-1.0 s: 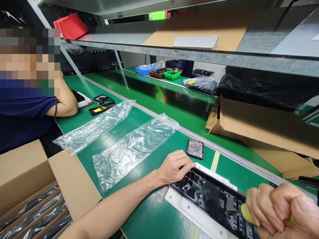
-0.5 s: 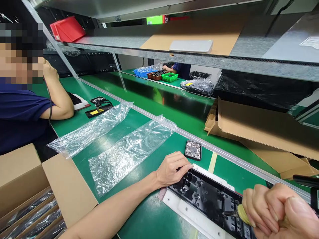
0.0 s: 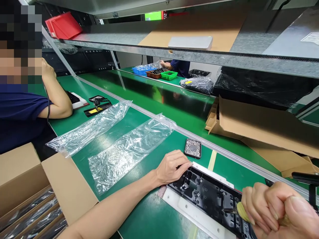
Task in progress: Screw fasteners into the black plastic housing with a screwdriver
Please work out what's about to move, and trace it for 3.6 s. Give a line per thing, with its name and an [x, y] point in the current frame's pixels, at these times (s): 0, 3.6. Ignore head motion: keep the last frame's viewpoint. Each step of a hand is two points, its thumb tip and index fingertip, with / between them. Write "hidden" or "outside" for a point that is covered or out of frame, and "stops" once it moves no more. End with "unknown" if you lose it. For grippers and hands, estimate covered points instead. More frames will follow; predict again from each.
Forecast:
right hand: [273, 185]/[278, 219] [282, 190]/[277, 220]

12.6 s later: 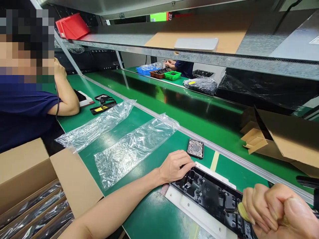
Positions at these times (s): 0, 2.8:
right hand: [282, 193]/[283, 226] [285, 217]/[275, 213]

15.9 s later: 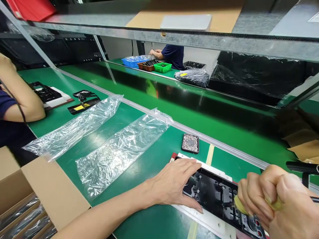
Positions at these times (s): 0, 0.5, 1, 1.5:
right hand: [283, 181]/[278, 199] [275, 176]/[273, 190] unknown

